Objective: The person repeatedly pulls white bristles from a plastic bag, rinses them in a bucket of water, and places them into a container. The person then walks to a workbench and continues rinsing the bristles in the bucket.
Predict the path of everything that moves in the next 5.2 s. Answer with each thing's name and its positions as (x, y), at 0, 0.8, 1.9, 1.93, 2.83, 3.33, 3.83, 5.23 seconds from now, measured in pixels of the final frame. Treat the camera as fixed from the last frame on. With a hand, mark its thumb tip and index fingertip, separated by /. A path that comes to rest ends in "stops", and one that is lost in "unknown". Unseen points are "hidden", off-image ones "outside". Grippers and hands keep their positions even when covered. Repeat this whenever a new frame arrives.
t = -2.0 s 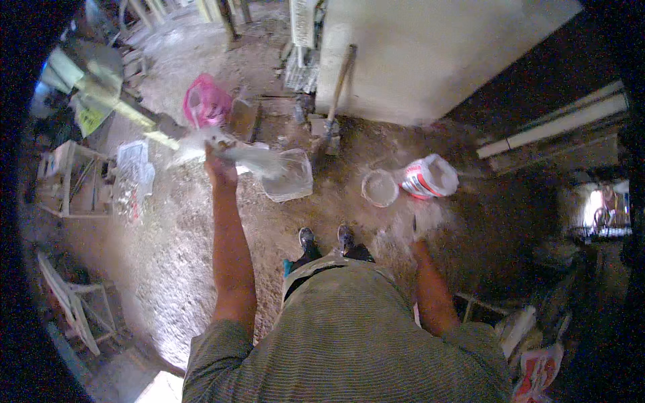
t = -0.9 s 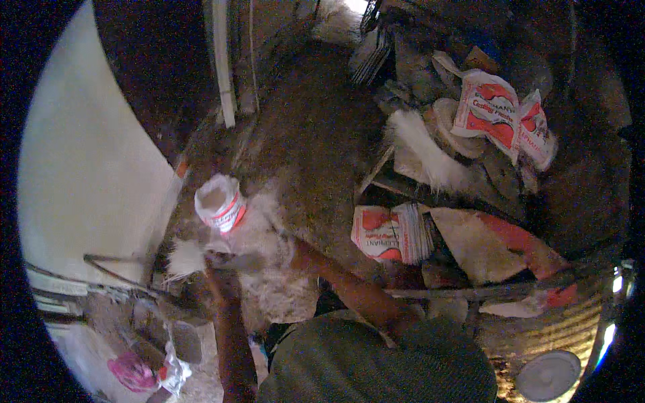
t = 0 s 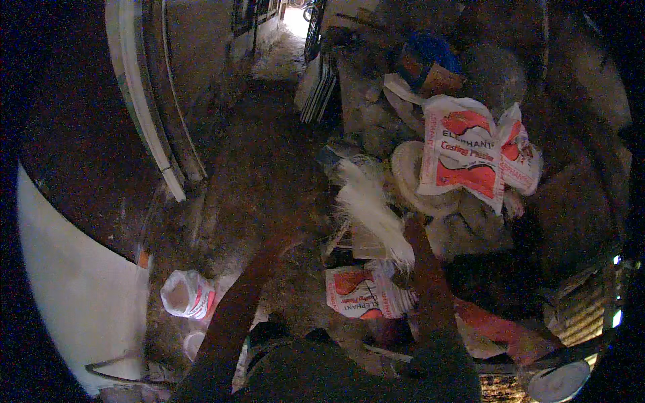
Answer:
white plastic bucket: (192, 346) (192, 346) (192, 346) (192, 346) (243, 310) (242, 320) (230, 352) outside
left hand: (309, 202)/(312, 194) (289, 315)/(281, 309) (362, 375)/(360, 374) (367, 374)/(366, 372) (379, 339)/(380, 338) (379, 341)/(380, 343) (371, 365)/(375, 365) outside
right hand: (400, 226)/(409, 217) (446, 162)/(448, 158) (278, 309)/(277, 306) (276, 314)/(276, 312) (264, 317)/(259, 311) (243, 302)/(246, 300) (225, 384)/(227, 379) unknown

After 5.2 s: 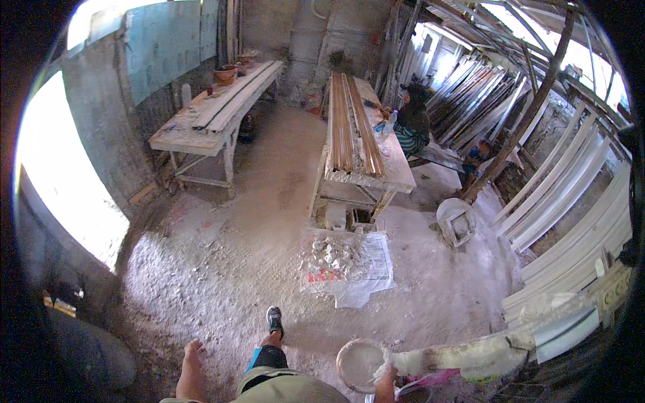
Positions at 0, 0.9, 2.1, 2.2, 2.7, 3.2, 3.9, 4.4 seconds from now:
white plastic bucket: (363, 365) (364, 140) stops
left hand: (197, 339)/(200, 339) (334, 149)/(337, 158) (347, 144)/(348, 147) stops
right hand: (387, 357)/(386, 366) (383, 125)/(387, 132) (355, 154)/(359, 154) (355, 163)/(358, 165) (362, 161)/(366, 160) (359, 153)/(362, 154) (362, 155)/(361, 161) (372, 150)/(372, 146)

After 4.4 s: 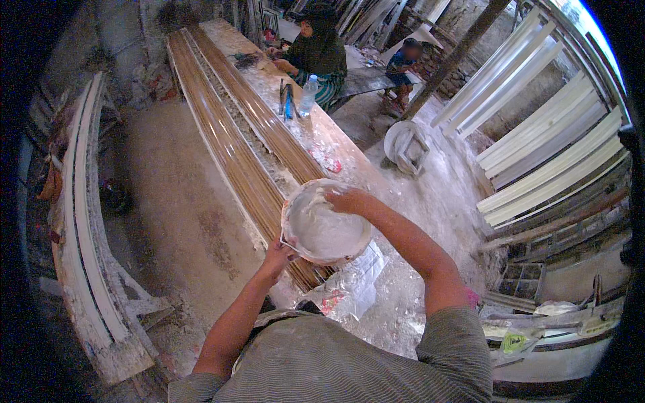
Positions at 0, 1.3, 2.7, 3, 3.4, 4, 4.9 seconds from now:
right hand: (333, 211)/(323, 196) (318, 229)/(318, 229) (321, 227)/(322, 223) (316, 219)/(319, 211) (326, 218)/(328, 217) (326, 229)/(326, 231) (329, 215)/(329, 214)

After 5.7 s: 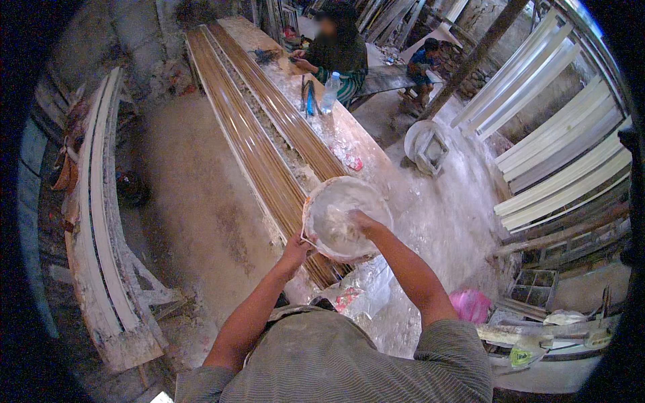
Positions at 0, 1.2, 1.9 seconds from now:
right hand: (345, 225)/(343, 223) (353, 228)/(352, 230) (332, 220)/(333, 218)

